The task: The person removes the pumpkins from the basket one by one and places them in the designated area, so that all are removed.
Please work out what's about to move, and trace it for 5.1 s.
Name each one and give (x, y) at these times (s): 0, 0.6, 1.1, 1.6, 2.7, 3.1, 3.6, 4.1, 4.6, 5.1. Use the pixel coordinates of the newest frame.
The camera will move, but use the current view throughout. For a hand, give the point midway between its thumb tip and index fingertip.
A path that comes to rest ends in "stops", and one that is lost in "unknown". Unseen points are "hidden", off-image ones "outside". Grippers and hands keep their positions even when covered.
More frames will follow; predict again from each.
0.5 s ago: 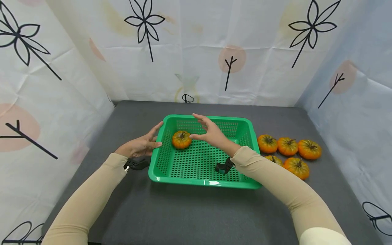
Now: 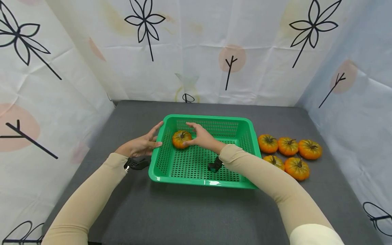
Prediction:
small orange pumpkin: (181, 140) (182, 140) (181, 141) (182, 142) (195, 133) (210, 123) (238, 118) (267, 125) (296, 137) (314, 154)
right hand: (183, 133) (180, 138) (178, 140) (179, 142) (190, 133) (204, 123) (233, 117) (262, 122) (293, 132) (312, 147)

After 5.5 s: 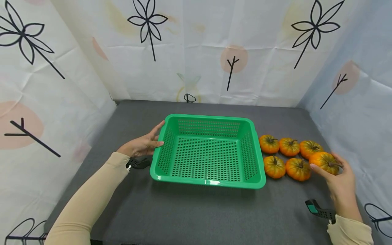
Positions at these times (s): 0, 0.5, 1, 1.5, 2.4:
small orange pumpkin: (324, 165) (326, 169) (327, 173) stops
right hand: (323, 157) (326, 162) (327, 167) stops

